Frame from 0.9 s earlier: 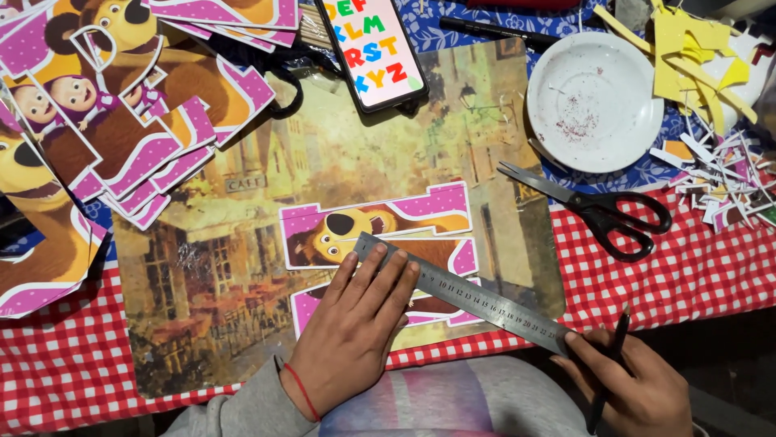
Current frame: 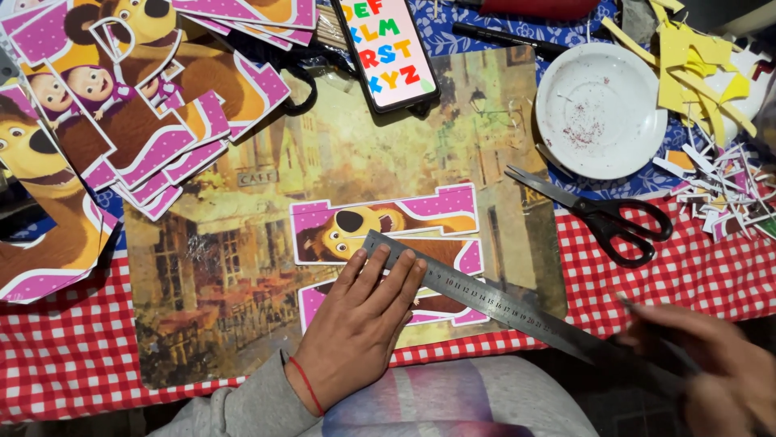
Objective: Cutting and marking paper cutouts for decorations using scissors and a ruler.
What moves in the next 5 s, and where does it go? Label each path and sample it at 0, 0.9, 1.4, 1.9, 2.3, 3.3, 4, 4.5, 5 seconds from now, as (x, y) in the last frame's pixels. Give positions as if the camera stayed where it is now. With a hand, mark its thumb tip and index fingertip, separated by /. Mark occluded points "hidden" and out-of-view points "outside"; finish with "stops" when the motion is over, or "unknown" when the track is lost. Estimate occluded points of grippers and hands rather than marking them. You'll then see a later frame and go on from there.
metal ruler: (527, 320) (512, 321) (512, 322) (513, 322) (516, 325) (556, 343) (578, 263) (571, 267) (569, 267)
black pen: (667, 346) (470, 243) (470, 246) (512, 266) (516, 265) (607, 377) (653, 368) (649, 367) (648, 364)
left hand: (408, 310)/(417, 264) (396, 319)/(414, 269) (394, 319)/(413, 269) (401, 314)/(414, 266) (402, 314)/(415, 266) (384, 323)/(385, 300) (334, 330)/(291, 271) (336, 316)/(308, 289) (322, 300)/(310, 277)
right hand: (680, 366)/(640, 312) (418, 253)/(411, 233) (417, 252)/(410, 234) (457, 270)/(452, 256) (463, 267)/(458, 253) (600, 363)/(592, 333) (631, 332)/(640, 322) (625, 334)/(637, 316) (623, 331)/(636, 316)

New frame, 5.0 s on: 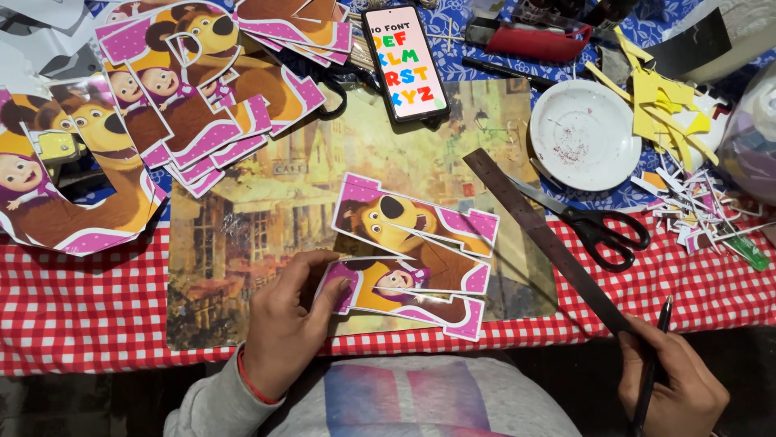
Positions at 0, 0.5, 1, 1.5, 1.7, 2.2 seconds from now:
left hand: (342, 280)/(333, 257) (331, 257)/(324, 230) (341, 245)/(341, 221) (337, 255)/(337, 224) (357, 282)/(357, 253) (367, 292)/(363, 254)

